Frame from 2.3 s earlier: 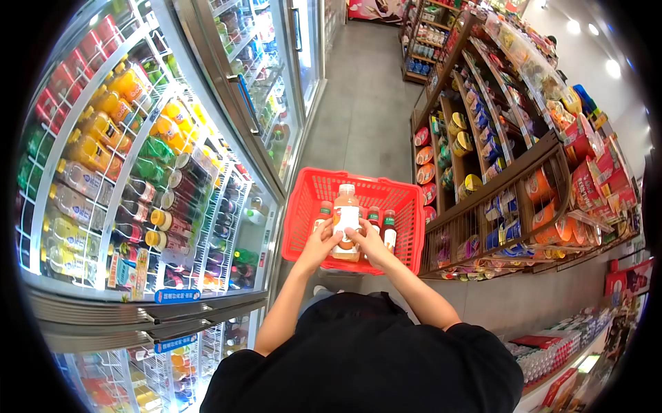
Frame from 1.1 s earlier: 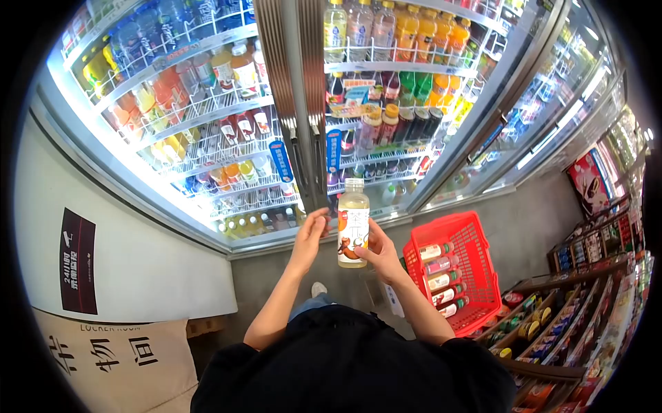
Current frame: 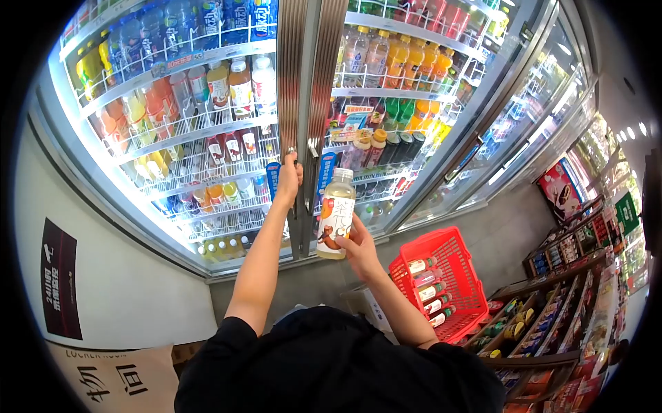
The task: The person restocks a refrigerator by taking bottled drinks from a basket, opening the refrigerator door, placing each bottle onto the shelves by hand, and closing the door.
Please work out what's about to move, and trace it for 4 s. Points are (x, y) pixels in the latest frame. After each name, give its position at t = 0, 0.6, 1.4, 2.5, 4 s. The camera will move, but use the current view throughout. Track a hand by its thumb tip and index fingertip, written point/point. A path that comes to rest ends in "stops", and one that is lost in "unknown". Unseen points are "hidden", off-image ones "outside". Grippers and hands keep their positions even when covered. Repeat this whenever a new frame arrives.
pale yellow fruit tea bottle with white cap: (336, 215) (367, 240) (362, 325) (312, 386) (289, 271)
glass refrigerator door with metal frame: (191, 139) (183, 144) (168, 211) (143, 231) (69, 246)
left hand: (291, 154)/(290, 175) (295, 208)/(295, 231) (260, 328)/(277, 333) (260, 348)/(263, 335) (222, 262)/(226, 248)
right hand: (336, 240)/(344, 210) (367, 265)/(372, 229) (367, 344)/(368, 298) (315, 401)/(327, 356) (297, 300)/(301, 245)

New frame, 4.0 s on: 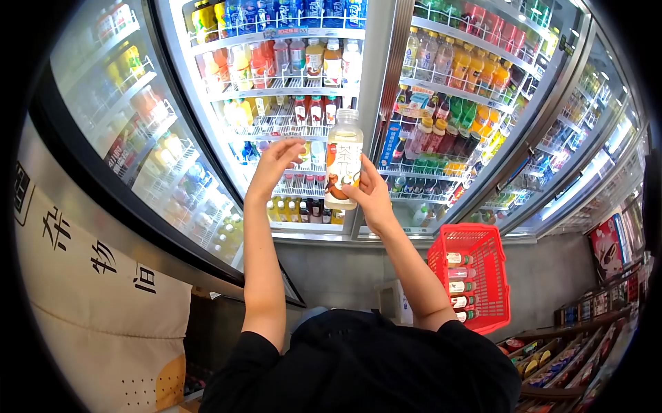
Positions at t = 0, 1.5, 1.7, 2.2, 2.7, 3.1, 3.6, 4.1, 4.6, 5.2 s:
pale yellow fruit tea bottle with white cap: (344, 161) (295, 101) (297, 87) (310, 57) (312, 57) (312, 60) (313, 65) stops
left hand: (297, 145)/(302, 143) (289, 108)/(291, 106) (291, 96)/(293, 93) (303, 67)/(300, 55) (306, 67)/(301, 55) (308, 72)/(303, 62) (302, 76)/(296, 66) (324, 94)/(316, 82) (405, 173)/(403, 158) (427, 233)/(433, 223)
right hand: (343, 188)/(358, 155) (294, 115)/(304, 96) (298, 103)/(307, 83) (308, 69)/(317, 52) (313, 68)/(319, 52) (314, 70)/(319, 54) (315, 86)/(322, 72) (346, 106)/(352, 92) (441, 191)/(447, 184) (486, 274)/(486, 268)

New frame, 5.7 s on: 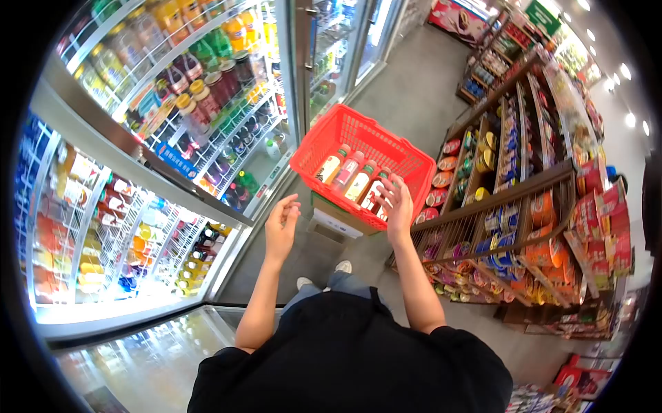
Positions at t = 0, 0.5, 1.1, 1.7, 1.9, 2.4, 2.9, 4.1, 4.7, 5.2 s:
yellow tea bottle with green neck band: (331, 165) (331, 165) (331, 165) (333, 163) (331, 166) (329, 163) (364, 152) (349, 206) (233, 185) (210, 170)
left hand: (295, 208)/(295, 197) (350, 177)/(352, 170) (336, 131)/(340, 133) (334, 159)/(334, 161) (334, 166)/(333, 164) (334, 172)/(322, 163) (366, 157)/(355, 146) (344, 223)/(337, 208) (175, 198)/(178, 190) (134, 177)/(145, 178)
right hand: (405, 186)/(393, 177) (449, 185)/(435, 175) (389, 152)/(374, 154) (360, 141)/(351, 148) (347, 144)/(344, 149) (344, 146)/(342, 146) (363, 147)/(369, 145) (353, 220)/(351, 203) (240, 186)/(233, 177) (204, 175)/(203, 167)

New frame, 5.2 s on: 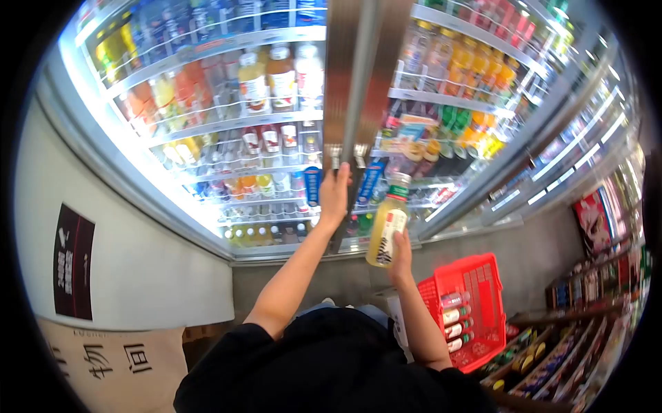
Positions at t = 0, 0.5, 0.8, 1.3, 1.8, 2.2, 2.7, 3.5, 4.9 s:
yellow tea bottle with green neck band: (389, 223) (376, 221) (381, 230) (380, 271) (354, 340) (350, 357) (345, 348) (241, 303) (175, 226)
glass refrigerator door with metal frame: (222, 129) (206, 151) (207, 148) (215, 201) (185, 302) (158, 353) (128, 318) (106, 283) (106, 283)
left hand: (337, 167)/(337, 173) (327, 158)/(328, 183) (326, 174)/(334, 198) (319, 255)/(323, 278) (265, 377)/(271, 376) (298, 388)/(289, 383) (274, 345)/(285, 331) (196, 308)/(222, 300) (169, 238)/(170, 228)
right hand: (391, 229)/(388, 217) (384, 232)/(378, 219) (390, 246)/(387, 229) (386, 292)/(393, 263) (363, 359)/(360, 331) (357, 373)/(353, 344) (354, 366)/(353, 336) (248, 322)/(245, 291) (171, 235)/(175, 215)

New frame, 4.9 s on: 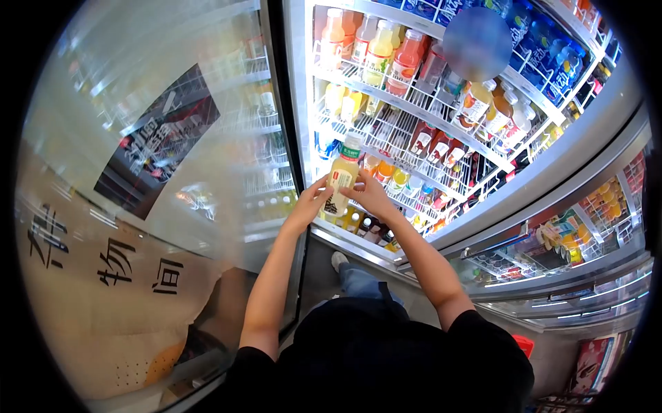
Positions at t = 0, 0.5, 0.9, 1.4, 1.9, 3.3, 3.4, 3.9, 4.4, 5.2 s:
yellow tea bottle with green neck band: (342, 180) (334, 109) (328, 94) (327, 101) (328, 99) (330, 102) (330, 102) (330, 102) hidden hidden
left hand: (332, 189)/(331, 177) (330, 129)/(320, 118) (330, 109)/(319, 103) (329, 116)/(318, 107) (328, 115)/(317, 110) (363, 174)/(356, 163) (375, 188)/(369, 175) (432, 240)/(434, 231) (491, 319)/(496, 319) (503, 388)/(505, 385)
right hand: (342, 189)/(349, 169) (333, 122)/(342, 104) (327, 107)/(337, 89) (326, 107)/(331, 91) (326, 108)/(334, 99) (404, 179)/(398, 177) (415, 197)/(410, 193) (475, 269)/(474, 259) (511, 353)/(513, 344) (496, 412)/(497, 404)

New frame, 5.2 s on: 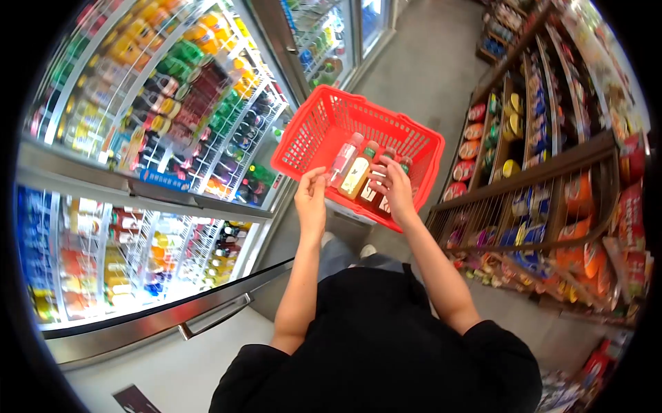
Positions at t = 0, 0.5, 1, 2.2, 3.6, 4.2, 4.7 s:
clear bottle with pink and white label: (344, 160) (344, 160) (345, 156) (368, 142) (241, 241) (173, 218) (155, 211)
glass refrigerator door with metal frame: (150, 325) (150, 325) (150, 325) (150, 325) (150, 325) (150, 325) (63, 292)
left hand: (321, 178)/(323, 169) (340, 142)/(337, 132) (354, 163)/(350, 157) (367, 145)/(376, 135) (254, 255)/(240, 242) (148, 230)/(140, 233) (120, 210)/(133, 212)
right hand: (391, 164)/(380, 159) (388, 138)/(372, 139) (391, 138)/(376, 139) (379, 154)/(369, 147) (240, 245)/(239, 235) (174, 221)/(174, 206) (157, 219)/(158, 201)

